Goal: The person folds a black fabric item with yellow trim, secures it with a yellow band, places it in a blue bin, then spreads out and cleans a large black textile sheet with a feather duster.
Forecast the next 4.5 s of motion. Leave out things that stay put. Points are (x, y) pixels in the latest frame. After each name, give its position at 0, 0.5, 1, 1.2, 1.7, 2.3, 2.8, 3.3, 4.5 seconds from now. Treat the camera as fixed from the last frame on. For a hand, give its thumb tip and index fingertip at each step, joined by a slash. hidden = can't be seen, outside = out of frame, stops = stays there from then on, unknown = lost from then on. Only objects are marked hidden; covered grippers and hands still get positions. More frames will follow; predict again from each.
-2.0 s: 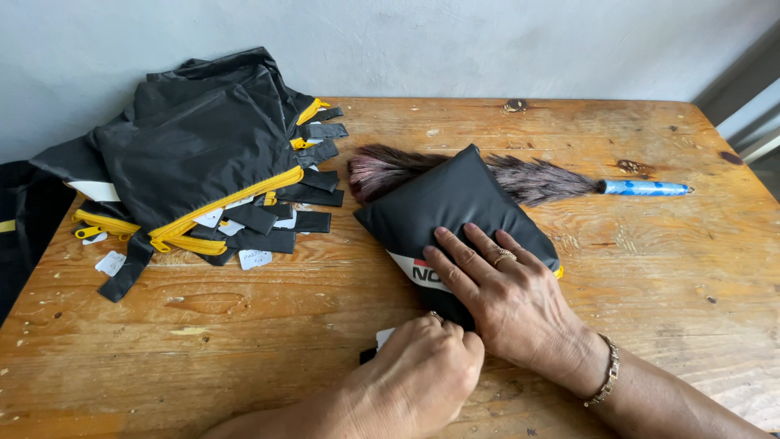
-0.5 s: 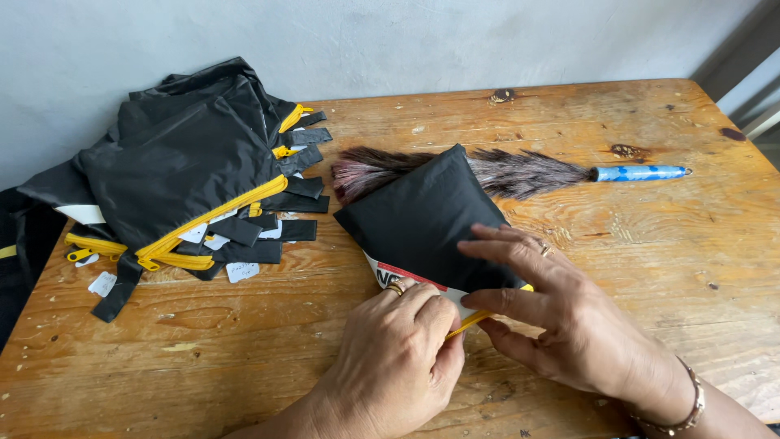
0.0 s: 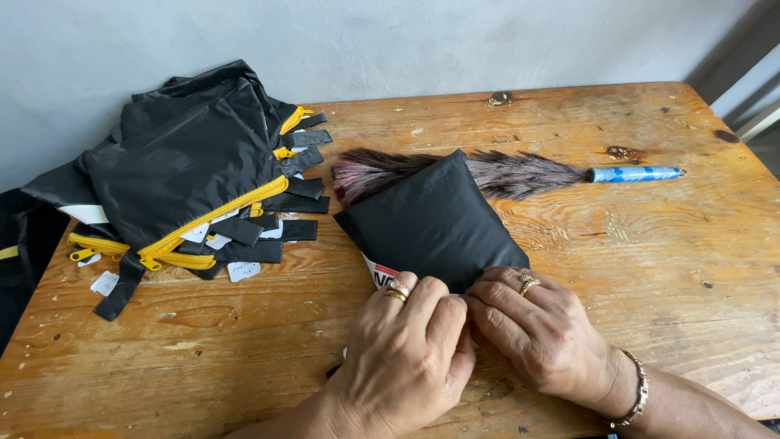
stuffed black pouch with yellow zipper: (433, 238) (432, 239) (428, 240) (426, 240) (426, 242) (431, 242) (421, 239) (463, 332) (444, 310)
left hand: (461, 323)/(448, 328) (446, 314)/(451, 310) (433, 301)/(442, 327) (433, 304)/(438, 340) (462, 323)/(456, 338) (487, 344)/(465, 332) (453, 318)/(449, 316) (499, 415)/(431, 226) (433, 383)/(414, 311)
right hand: (474, 323)/(465, 308) (467, 319)/(458, 299) (471, 307)/(468, 299) (469, 309)/(468, 305) (464, 333)/(462, 285) (490, 265)/(492, 206) (469, 287)/(468, 232) (515, 349)/(422, 295) outside/(379, 407)

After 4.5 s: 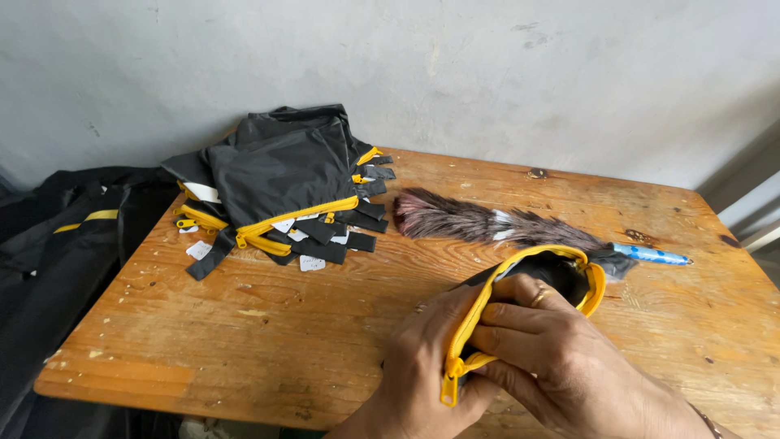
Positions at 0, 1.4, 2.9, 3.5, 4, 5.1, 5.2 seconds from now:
stuffed black pouch with yellow zipper: (518, 293) (502, 324) (524, 343) (521, 359) (552, 319) (533, 358) (515, 365)
left hand: (495, 353)/(492, 293) (498, 345)/(487, 282) (515, 369)/(507, 302) (497, 350)/(510, 322) (491, 357)/(519, 318) (513, 370)/(512, 312) (486, 375)/(493, 311)
right hand: (478, 375)/(456, 360) (538, 353)/(524, 314) (559, 375)/(542, 369) (528, 335)/(534, 322) (445, 363)/(467, 380) (507, 327)/(528, 350) (549, 288)/(557, 304)

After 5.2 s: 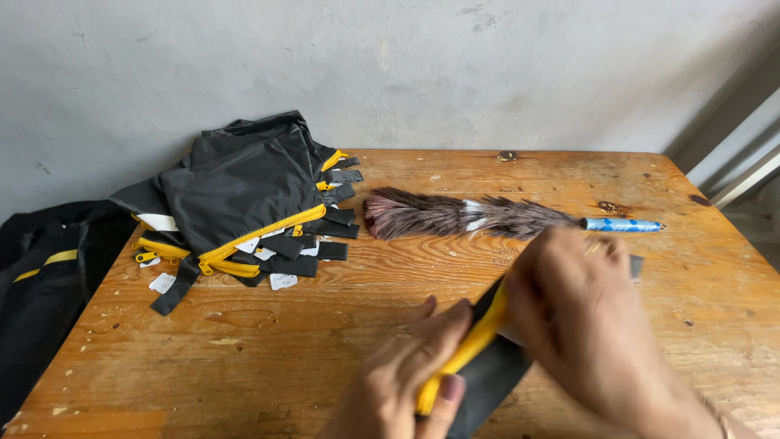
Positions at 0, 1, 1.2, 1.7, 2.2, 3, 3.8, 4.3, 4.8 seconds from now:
stuffed black pouch with yellow zipper: (494, 360) (493, 342) (486, 347) (478, 343) (478, 345) (474, 340) (468, 340) (480, 337) (479, 339)
left hand: (456, 382)/(459, 313) (466, 270)/(435, 230) (496, 305)/(484, 250) (489, 324)/(477, 264) (489, 329)/(476, 269) (481, 337)/(472, 268) (482, 348)/(464, 273) (482, 352)/(461, 280) (483, 370)/(455, 296)
right hand: (516, 279)/(525, 295) (503, 274)/(522, 227) (483, 332)/(492, 249) (468, 347)/(483, 272) (475, 343)/(483, 275) (464, 365)/(472, 282) (471, 357)/(468, 290) (496, 349)/(506, 281) (485, 372)/(511, 297)

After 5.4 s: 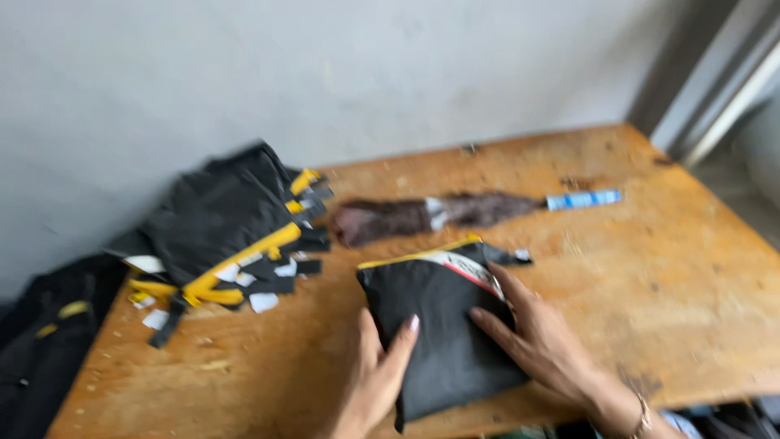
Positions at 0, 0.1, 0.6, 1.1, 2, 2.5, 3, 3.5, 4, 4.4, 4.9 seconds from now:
stuffed black pouch with yellow zipper: (445, 332) (440, 317) (451, 309) (468, 322) (446, 324) (428, 325) (432, 331) (428, 326) (443, 312) (592, 335) outside
left hand: (411, 320)/(363, 313) (413, 322)/(367, 301) (426, 329)/(400, 291) (441, 357)/(416, 300) (429, 289)/(389, 236) (438, 327)/(406, 273) (439, 320)/(421, 268) (385, 295)/(332, 284) (420, 309)/(397, 303) (557, 352)/(527, 283) outside/(730, 428)
right hand: (476, 313)/(487, 266) (478, 317)/(491, 254) (483, 327)/(483, 283) (484, 348)/(485, 282) (454, 316)/(471, 240) (420, 360)/(431, 274) (417, 334)/(429, 271) (469, 296)/(484, 278) (475, 284)/(476, 260) (667, 364)/(692, 263) outside

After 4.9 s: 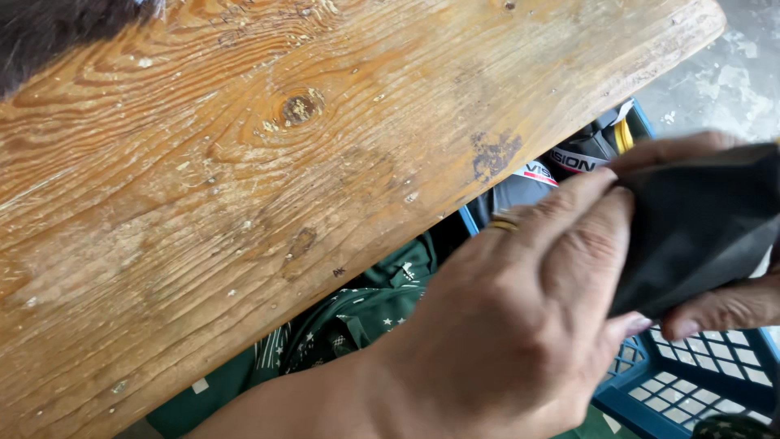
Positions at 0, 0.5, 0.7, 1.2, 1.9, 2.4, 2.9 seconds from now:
stuffed black pouch with yellow zipper: (695, 232) (685, 291) (645, 318) (606, 331) (672, 320) (679, 273) (640, 302)
left hand: (638, 318)/(625, 185) (574, 326)/(648, 254) (561, 346)/(604, 295) (557, 331)/(543, 304) (531, 342)/(542, 289) (632, 300)/(663, 282) (627, 298)/(658, 274)
right hand: (673, 336)/(618, 159) (688, 304)/(675, 240) (654, 313)/(639, 285) (607, 323)/(597, 304) (699, 305)/(706, 306) (689, 274)/(724, 301) (651, 272)/(662, 248)

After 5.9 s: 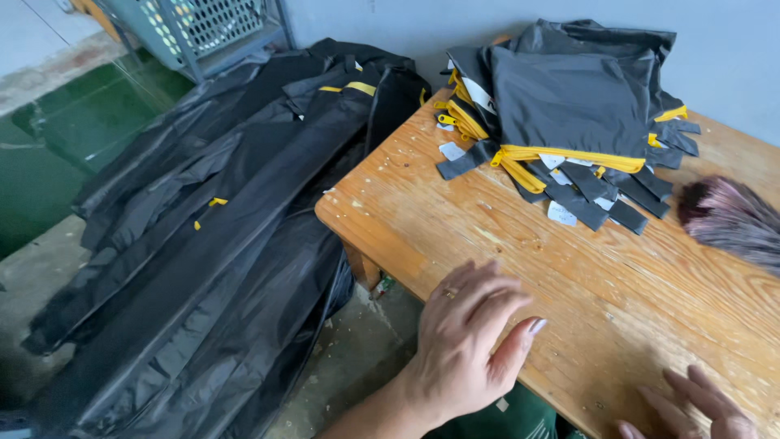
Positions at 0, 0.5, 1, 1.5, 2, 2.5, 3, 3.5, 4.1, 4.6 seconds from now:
large black garment with yellow stripe: (232, 250) (232, 250) (232, 250) (172, 388) (178, 366) (173, 378) (211, 326) (220, 321) (202, 347) (223, 340)
left hand: (532, 323)/(522, 306) (504, 308)/(473, 261) (247, 262)/(251, 256) (165, 325)/(181, 315) (178, 307)/(183, 297) (176, 311)/(204, 299) (178, 282)/(146, 297) (208, 303)/(177, 301) (157, 348)/(137, 354) (186, 338)/(164, 345)
right hand: (628, 429)/(657, 383) (593, 400)/(621, 345) unknown

